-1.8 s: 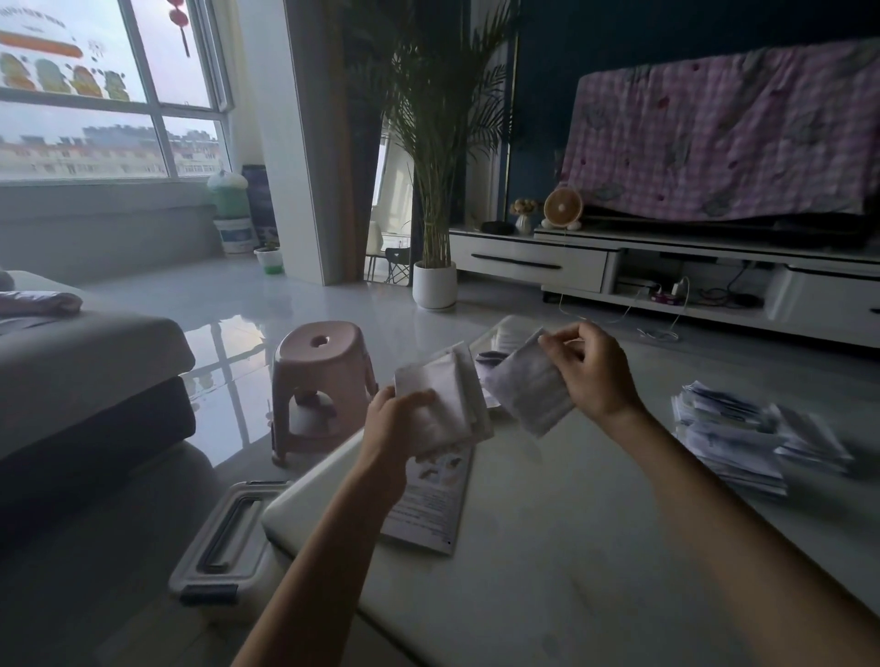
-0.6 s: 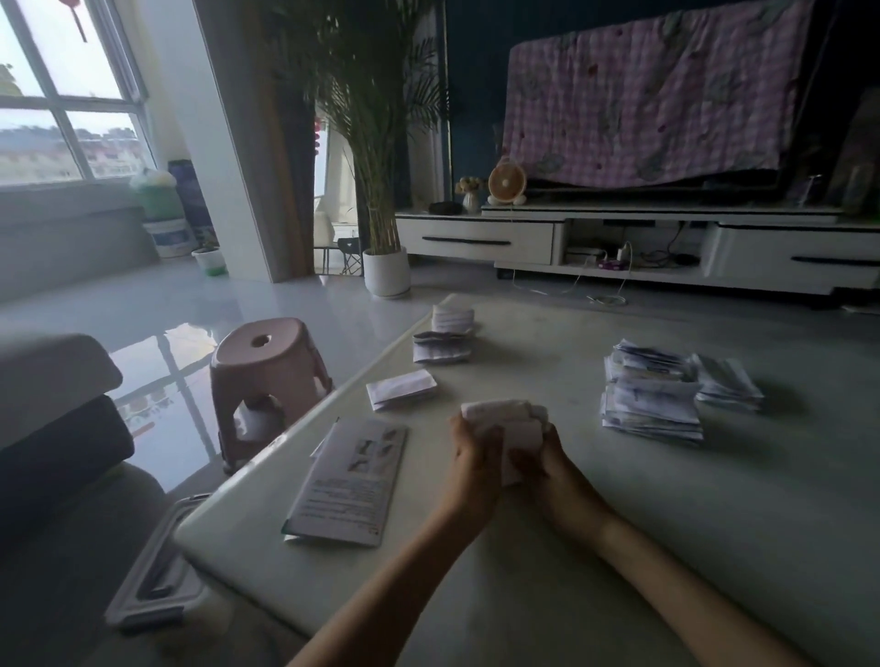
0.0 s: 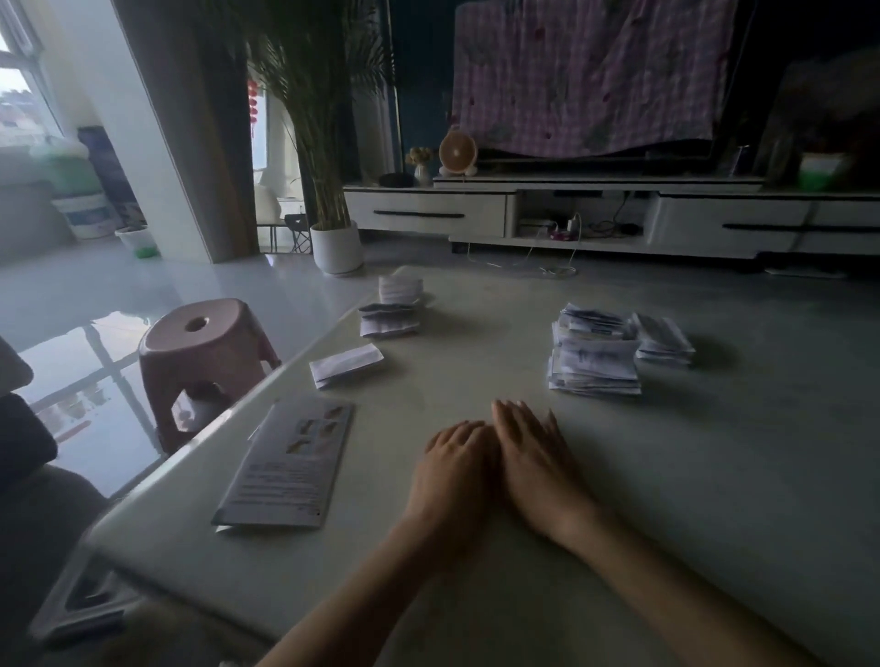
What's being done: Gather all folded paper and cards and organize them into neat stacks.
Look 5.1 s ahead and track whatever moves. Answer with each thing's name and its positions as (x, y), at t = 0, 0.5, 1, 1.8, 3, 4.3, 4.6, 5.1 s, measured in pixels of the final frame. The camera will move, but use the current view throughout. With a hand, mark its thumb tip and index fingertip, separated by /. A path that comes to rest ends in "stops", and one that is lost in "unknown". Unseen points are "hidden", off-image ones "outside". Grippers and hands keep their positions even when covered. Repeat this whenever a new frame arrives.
stack of folded white papers: (468, 442) (477, 471) (506, 474) (684, 381) (676, 381) stops
large illustrated instruction leaflet: (286, 462) (286, 462) (286, 462) (286, 462) (286, 462) (277, 431) (177, 454) (240, 440)
small folded printed slip: hidden hidden hidden hidden hidden hidden (290, 428) (287, 375)
left hand: (504, 458)/(506, 433) (501, 454)/(491, 419) (503, 454)/(499, 434) (670, 329)/(670, 320) (652, 420)/(649, 387) (274, 427)/(272, 417) (169, 442)/(168, 436) (216, 433)/(238, 421)
right hand: (495, 435)/(496, 397) (501, 454)/(528, 407) (516, 453)/(537, 449) (731, 376)/(733, 368) (744, 371)/(739, 377) (303, 386)/(304, 393) (289, 426)/(318, 388) (292, 359)/(296, 364)

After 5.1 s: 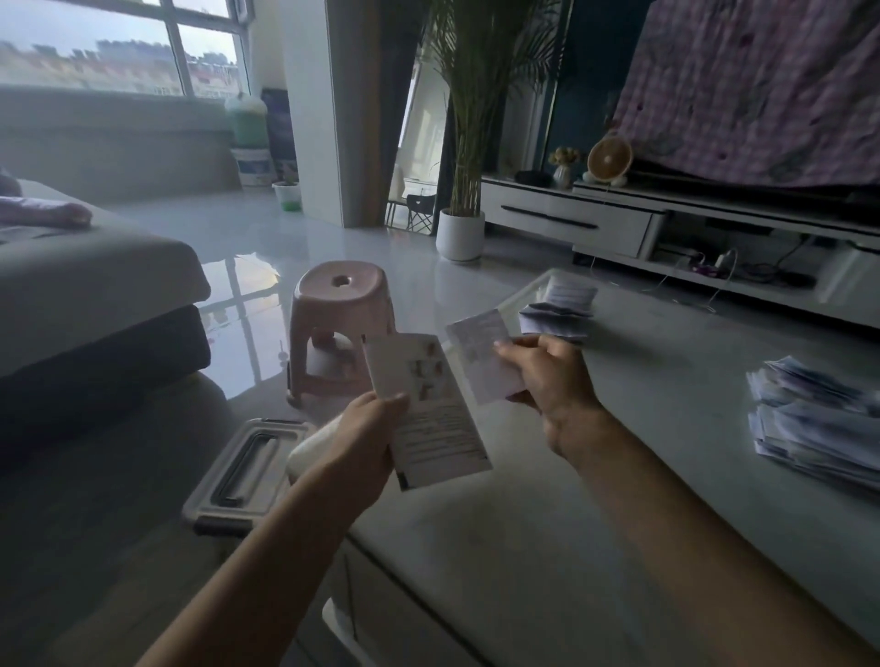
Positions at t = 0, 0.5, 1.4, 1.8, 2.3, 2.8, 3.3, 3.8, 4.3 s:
large illustrated instruction leaflet: (425, 408) (455, 410) (463, 385) (470, 379) (497, 361) (492, 332) (528, 372) (524, 381) (508, 372)
small folded printed slip: (484, 356) (444, 405) (449, 372) (452, 360) (455, 346) (458, 334) hidden hidden hidden
oblong folded white paper: (514, 364) (503, 367) (501, 337) (470, 364) (478, 342) (469, 330) (513, 353) (505, 365) hidden
folded leaflet with dark print: (553, 323) (553, 323) (553, 323) (553, 323) (553, 323) (553, 306) (538, 320) (555, 327) (510, 357)
left hand: (408, 396)/(426, 390) (443, 401)/(445, 394) (444, 363)/(470, 363) (459, 355)/(488, 359) (468, 342)/(487, 340) (473, 327)/(489, 320) (505, 352)/(522, 350) (501, 362)/(527, 357) (500, 357)/(514, 355)
right hand: (492, 342)/(496, 348) (527, 348)/(512, 327) (502, 327)/(507, 319) (484, 337)/(477, 351) (582, 311)/(575, 285) (587, 283)/(584, 278) (538, 300)/(521, 329) (563, 294)/(563, 301) (509, 347)/(519, 315)

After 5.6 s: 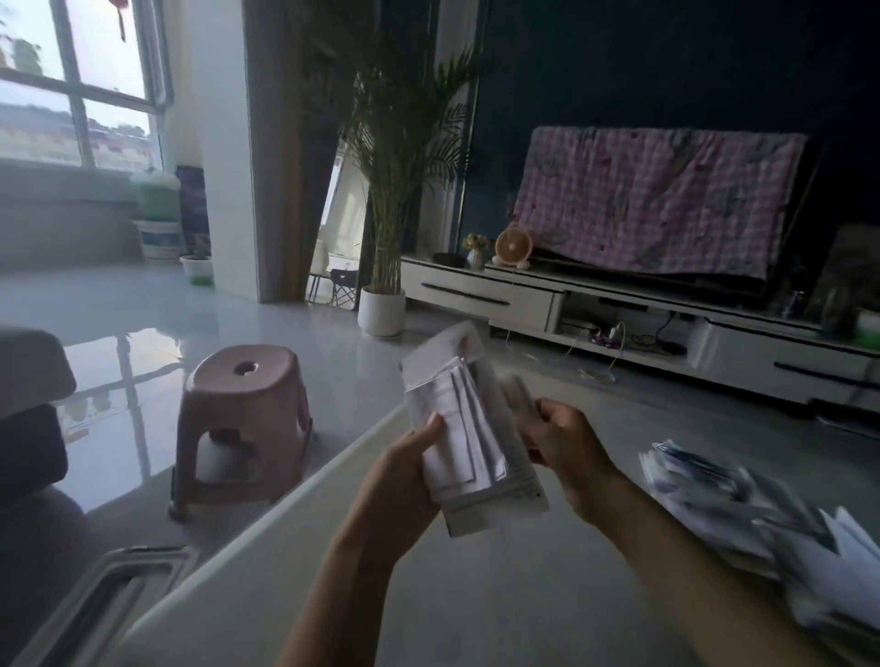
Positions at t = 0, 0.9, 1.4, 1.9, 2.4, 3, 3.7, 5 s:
large illustrated instruction leaflet: (470, 433) (479, 524) (502, 539) (513, 605) (508, 588) (501, 569) (523, 606) (591, 466)
thick folded white paper: (518, 400) (488, 492) (499, 517) (524, 578) hidden hidden (527, 593) hidden
left hand: (449, 417)/(485, 411) (452, 482)/(489, 485) (493, 504)/(499, 505) (516, 635)/(516, 644) (502, 641)/(512, 562) (522, 630)/(489, 534) (522, 630)/(482, 548) (583, 506)/(580, 489)
right hand: (502, 401)/(502, 422) (505, 483)/(508, 447) (496, 507)/(507, 514) (513, 607)/(554, 556) (503, 578)/(478, 528) (492, 585)/(481, 526) (549, 607)/(582, 576) (593, 470)/(611, 453)

